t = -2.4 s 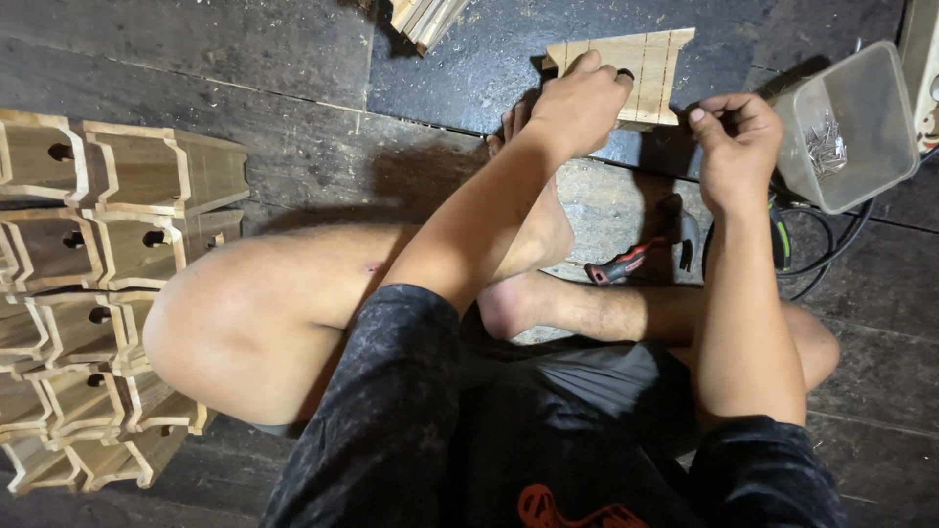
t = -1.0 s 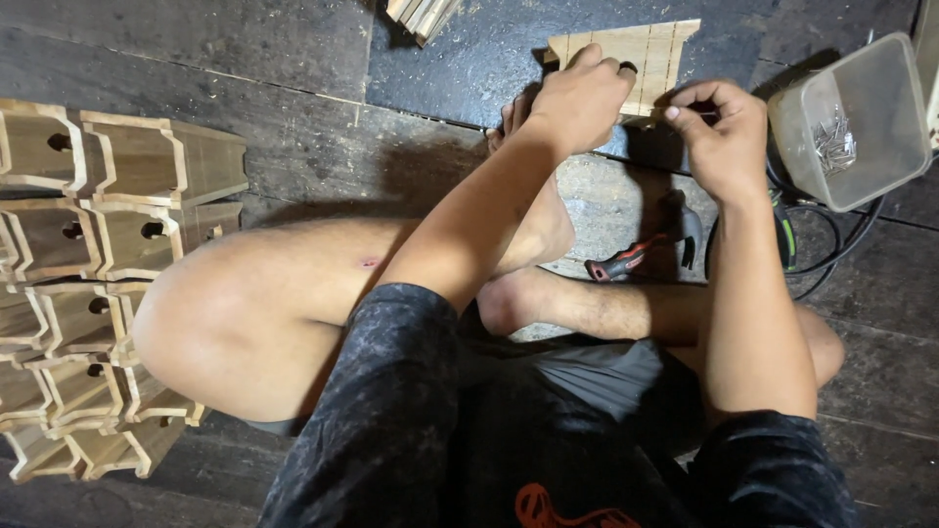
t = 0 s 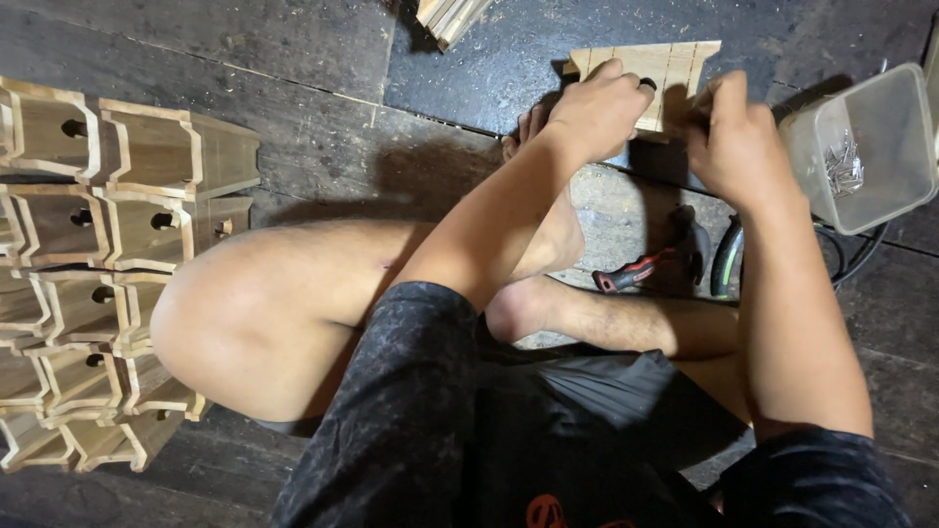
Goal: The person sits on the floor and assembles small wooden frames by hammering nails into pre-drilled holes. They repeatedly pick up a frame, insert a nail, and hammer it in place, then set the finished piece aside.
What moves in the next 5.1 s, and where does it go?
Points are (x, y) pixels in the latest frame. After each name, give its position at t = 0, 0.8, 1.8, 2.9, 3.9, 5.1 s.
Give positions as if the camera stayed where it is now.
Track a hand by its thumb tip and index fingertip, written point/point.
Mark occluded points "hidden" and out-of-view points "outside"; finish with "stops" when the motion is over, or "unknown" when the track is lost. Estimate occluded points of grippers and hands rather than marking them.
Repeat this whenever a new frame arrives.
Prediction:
claw hammer with red and black handle: (653, 264) (653, 264) (690, 251) (739, 178) (734, 204) (694, 169)
partly assembled wooden frame: (646, 87) (649, 86) (650, 93) (652, 88) (651, 94) (633, 72)
left hand: (619, 127)/(637, 110) (619, 124)/(636, 106) (616, 130)/(635, 117) (620, 127)/(639, 107) (628, 118)/(643, 103) (610, 133)/(618, 121)
right hand: (690, 127)/(718, 100) (685, 142)/(675, 113) (683, 251)/(681, 253) (712, 206)/(737, 155) (698, 211)/(710, 172) (677, 225)/(690, 183)

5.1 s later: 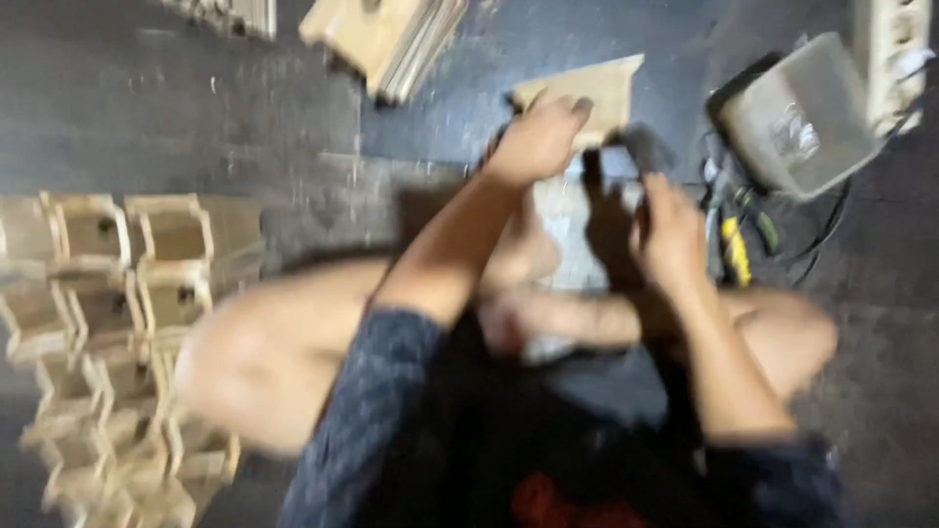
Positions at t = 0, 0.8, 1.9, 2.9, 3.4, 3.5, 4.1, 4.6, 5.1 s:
claw hammer with red and black handle: (646, 183) (658, 249) (658, 249) (640, 260) (636, 258) (635, 260) (637, 258) (620, 222) (587, 180)
partly assembled wooden frame: (582, 106) (581, 135) (575, 132) (583, 127) (587, 126) (586, 128) (586, 129) (587, 133) (591, 120)
small metal nail: hidden hidden (641, 241) (543, 148) (546, 144) (546, 146) (549, 147) (551, 155) hidden
left hand: (573, 161)/(580, 149) (527, 163)/(529, 137) (630, 246)/(627, 237) (544, 141)/(540, 142) (547, 142)/(542, 143) (548, 143)/(542, 143) (552, 144)/(547, 143) (557, 155)/(552, 153) (544, 156)/(548, 153)
right hand: (641, 234)/(642, 196) (649, 177)/(646, 138) (656, 234)/(692, 207) (650, 276)/(658, 256) (641, 277)/(648, 260) (641, 278)/(647, 263) (640, 273)/(648, 263) (614, 246)/(620, 209) (581, 221)/(593, 166)

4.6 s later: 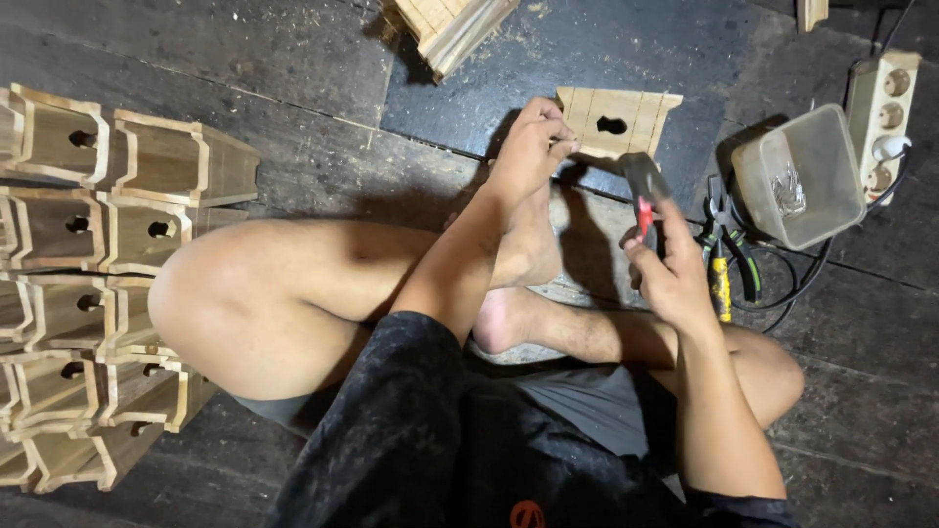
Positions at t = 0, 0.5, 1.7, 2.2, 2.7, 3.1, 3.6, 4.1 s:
claw hammer with red and black handle: (646, 213) (622, 166) (625, 172) (626, 162) (610, 160) (642, 156) (623, 159) (607, 177)
partly assembled wooden frame: (613, 128) (616, 118) (613, 125) (623, 112) (625, 118) (628, 107) (632, 108) (622, 117)
left hand: (579, 144)/(574, 142) (562, 145)/(568, 142) (548, 147)/(544, 144) (538, 149)/(556, 138) (542, 147)/(553, 140) (555, 140)/(564, 129) (557, 144)/(572, 132) (561, 147)/(571, 134)
right hand: (631, 238)/(642, 203) (600, 210)/(624, 155) (614, 201)/(623, 144) (612, 199)/(630, 160) (600, 198)/(607, 154) (615, 198)/(626, 175) (603, 199)/(621, 165) (604, 207)/(610, 171)

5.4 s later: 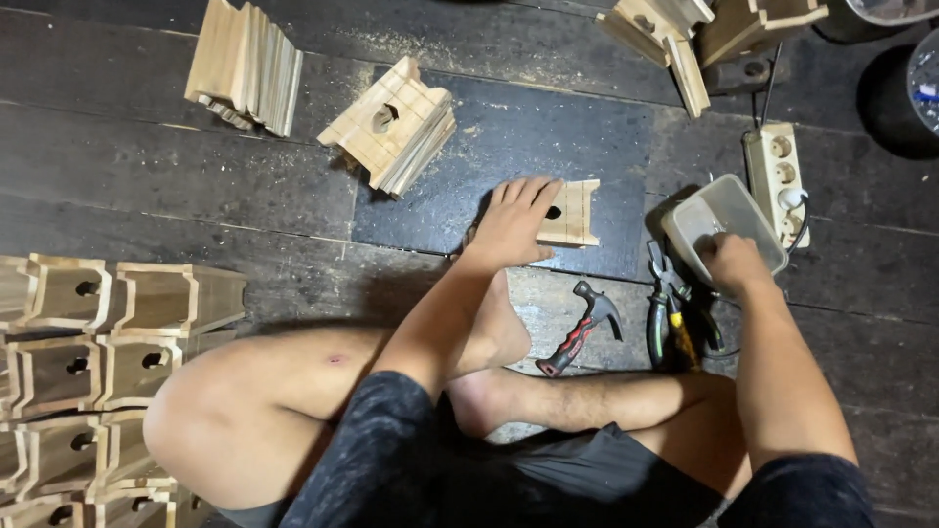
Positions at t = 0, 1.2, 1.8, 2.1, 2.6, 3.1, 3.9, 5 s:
claw hammer with red and black handle: (582, 327) (582, 327) (582, 327) (581, 329) (599, 330) (569, 262) (579, 266) (599, 245)
partly assembled wooden frame: (555, 213) (560, 214) (560, 212) (560, 214) (561, 216) (557, 212) (565, 216) (564, 184)
left hand: (551, 256)/(559, 181) (546, 248)/(547, 181) (542, 244)/(547, 183) (545, 247)/(547, 182) (546, 247)/(546, 179) (558, 251)/(546, 182) (556, 250)/(547, 183) (537, 219)/(551, 175)
right hand: (710, 251)/(712, 253) (556, 237)/(557, 234) (556, 249)/(555, 224) (559, 343)/(603, 333) (587, 336)/(599, 327) (563, 297)/(577, 250) (579, 297)/(588, 270) (589, 289)/(608, 246)

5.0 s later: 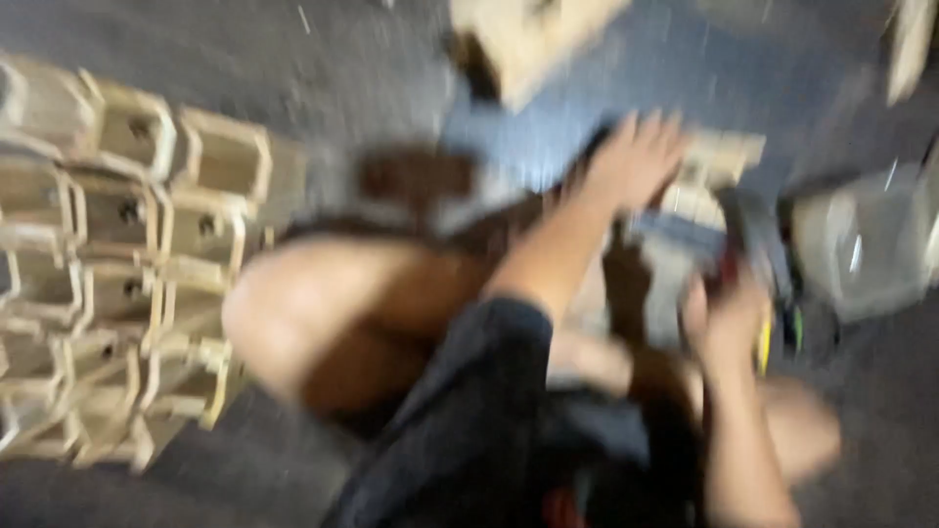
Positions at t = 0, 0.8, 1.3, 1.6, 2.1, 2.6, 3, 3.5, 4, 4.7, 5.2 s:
claw hammer with red and black handle: (734, 261) (696, 356) (680, 350) stops
partly assembled wooden frame: (697, 173) (665, 215) (665, 209) (664, 214) (659, 215) (659, 202) (670, 200) (658, 227) stops
flat wooden panel with keyhole and pencil lines: (528, 22) (528, 22) (528, 22) (528, 22) (528, 22) (557, 34) (580, 29) (663, 209) stops
small metal nail: hidden hidden hidden hidden hidden hidden hidden hidden hidden (721, 257) (695, 248)
left hand: (651, 204)/(687, 159) (718, 193)/(719, 96) (674, 196)/(653, 171) (662, 195)/(648, 154) (682, 117)/(640, 100) (591, 47)/outside (600, 99)/outside (661, 250)/(721, 193) stops
right hand: (699, 304)/(738, 264) (740, 336)/(734, 329) (816, 284)/(818, 290) (778, 282)/(834, 254) (689, 222)/(698, 198) (653, 245)/(710, 185) (715, 270)/(774, 230) (806, 291)/(800, 284) (822, 292)/(825, 287) (730, 259)/(751, 255) (701, 245)/(717, 257)

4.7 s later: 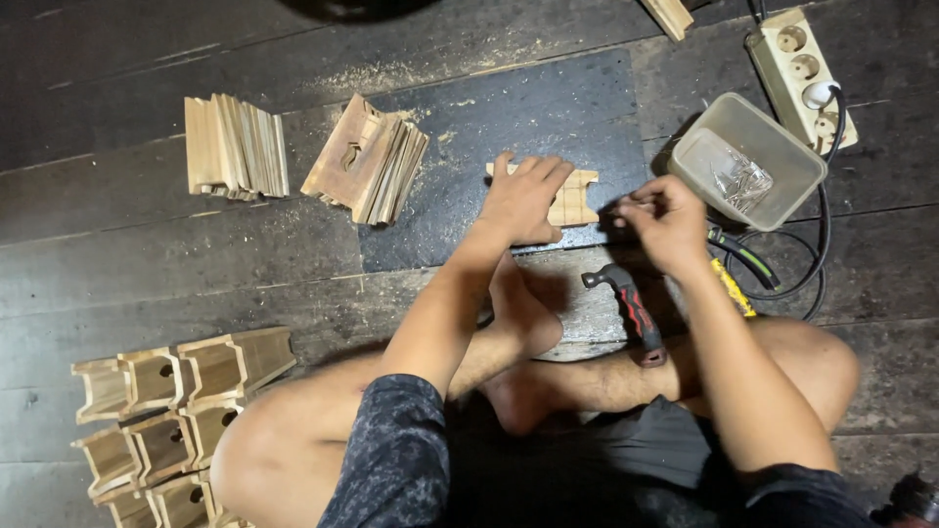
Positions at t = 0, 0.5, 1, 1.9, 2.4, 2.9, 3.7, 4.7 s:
claw hammer with red and black handle: (632, 308) (632, 308) (632, 308) (641, 258) (656, 237) (641, 258) (623, 250) (661, 296)
flat wooden panel with keyhole and pencil lines: (552, 195) (553, 198) (554, 198) (555, 197) (551, 187) (553, 194) (551, 185) (538, 176)
small metal nail: (612, 213) (579, 221) (572, 223) hidden hidden hidden hidden hidden
left hand: (555, 236)/(571, 168) (557, 235)/(572, 170) (557, 234)/(572, 169) (559, 235)/(570, 170) (571, 232)/(569, 169) (564, 231)/(571, 166) (564, 231)/(569, 170) (532, 230)/(583, 192)
right hand: (620, 210)/(633, 197) (583, 215)/(599, 217) (581, 222)/(589, 230) (619, 290)/(641, 240) (627, 281)/(639, 251) (614, 278)/(629, 252) (608, 282)/(628, 258) (687, 264)/(699, 244)

